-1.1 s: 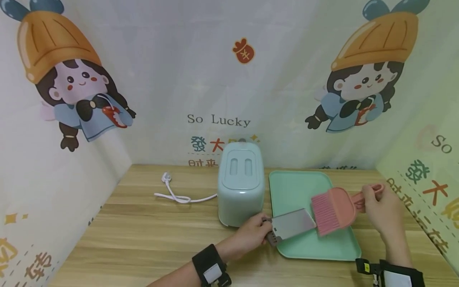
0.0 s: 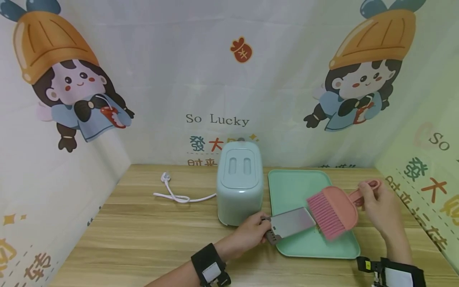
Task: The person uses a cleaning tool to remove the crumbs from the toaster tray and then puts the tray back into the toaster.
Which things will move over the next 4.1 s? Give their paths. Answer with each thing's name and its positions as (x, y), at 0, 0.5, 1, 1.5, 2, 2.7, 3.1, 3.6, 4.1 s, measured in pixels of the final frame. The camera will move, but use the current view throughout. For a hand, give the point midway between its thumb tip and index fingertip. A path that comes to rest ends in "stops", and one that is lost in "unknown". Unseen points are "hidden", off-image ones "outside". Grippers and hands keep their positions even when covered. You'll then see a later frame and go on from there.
pink hand brush: (343, 206) (331, 209) (345, 199) (334, 197) (346, 192) (338, 194) (338, 187) (341, 200) (327, 209)
right hand: (346, 182) (335, 182) (352, 180) (345, 181) (358, 177) (344, 176) (349, 172) (346, 179) (331, 181)

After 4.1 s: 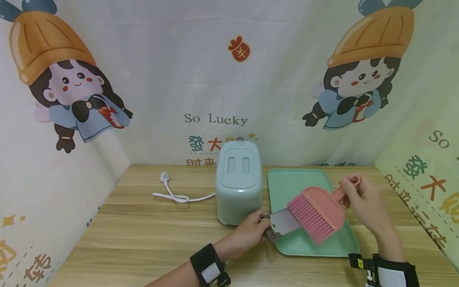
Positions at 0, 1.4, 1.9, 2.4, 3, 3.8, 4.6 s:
pink hand brush: (326, 208) (348, 212) (331, 199) (348, 196) (343, 199) (337, 203) (336, 204)
right hand: (330, 180) (349, 183) (338, 177) (359, 178) (348, 178) (337, 179) (336, 179)

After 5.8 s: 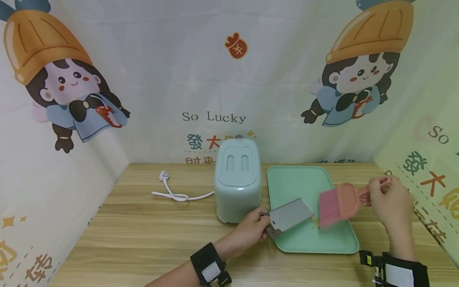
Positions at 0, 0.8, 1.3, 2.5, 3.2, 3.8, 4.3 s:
pink hand brush: (349, 200) (343, 197) (332, 203) (344, 199) (352, 182) (384, 180) (383, 192)
right hand: (359, 179) (347, 174) (331, 177) (348, 173) (365, 174) (378, 178) (380, 191)

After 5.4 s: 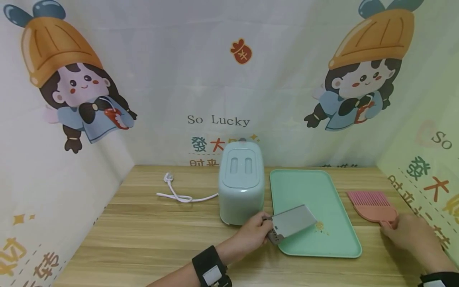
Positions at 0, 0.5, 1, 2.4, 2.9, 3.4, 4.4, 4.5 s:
metal crumb tray with gray handle: (291, 222) (291, 223) (291, 218) (293, 218) (274, 249) (257, 261) (241, 257) (241, 254)
left hand: (265, 217) (265, 216) (265, 214) (237, 190) (221, 154) (226, 155) stops
right hand: (373, 223) (372, 226) (319, 207) (283, 225) (270, 254) (258, 267) (241, 258) (241, 256)

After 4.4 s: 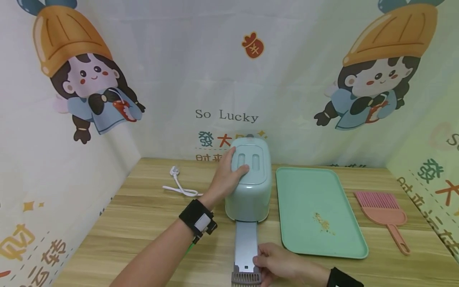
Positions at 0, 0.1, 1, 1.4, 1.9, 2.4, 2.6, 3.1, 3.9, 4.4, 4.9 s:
metal crumb tray with gray handle: (246, 253) (246, 250) (245, 236) (245, 233) (244, 231) (245, 229) stops
left hand: (234, 154) (234, 154) (234, 154) (234, 154) (234, 154) (234, 154) (234, 154) (234, 155) (218, 164) (221, 205) (228, 204)
right hand: (245, 254) (245, 252) (246, 229) (246, 226) (245, 227) (247, 223) (247, 222) (248, 220) (257, 213) (251, 209) (252, 207)

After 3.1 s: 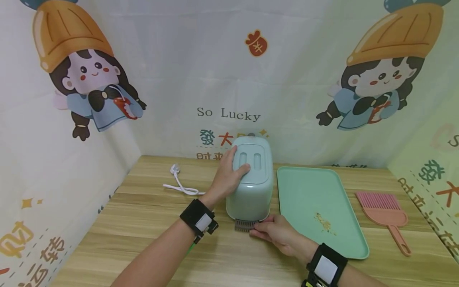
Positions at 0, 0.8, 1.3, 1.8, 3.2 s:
left hand: (235, 154) (219, 163) (223, 204) (229, 203) (229, 201)
right hand: (249, 219) (259, 212) (253, 208) (253, 206) (254, 204)

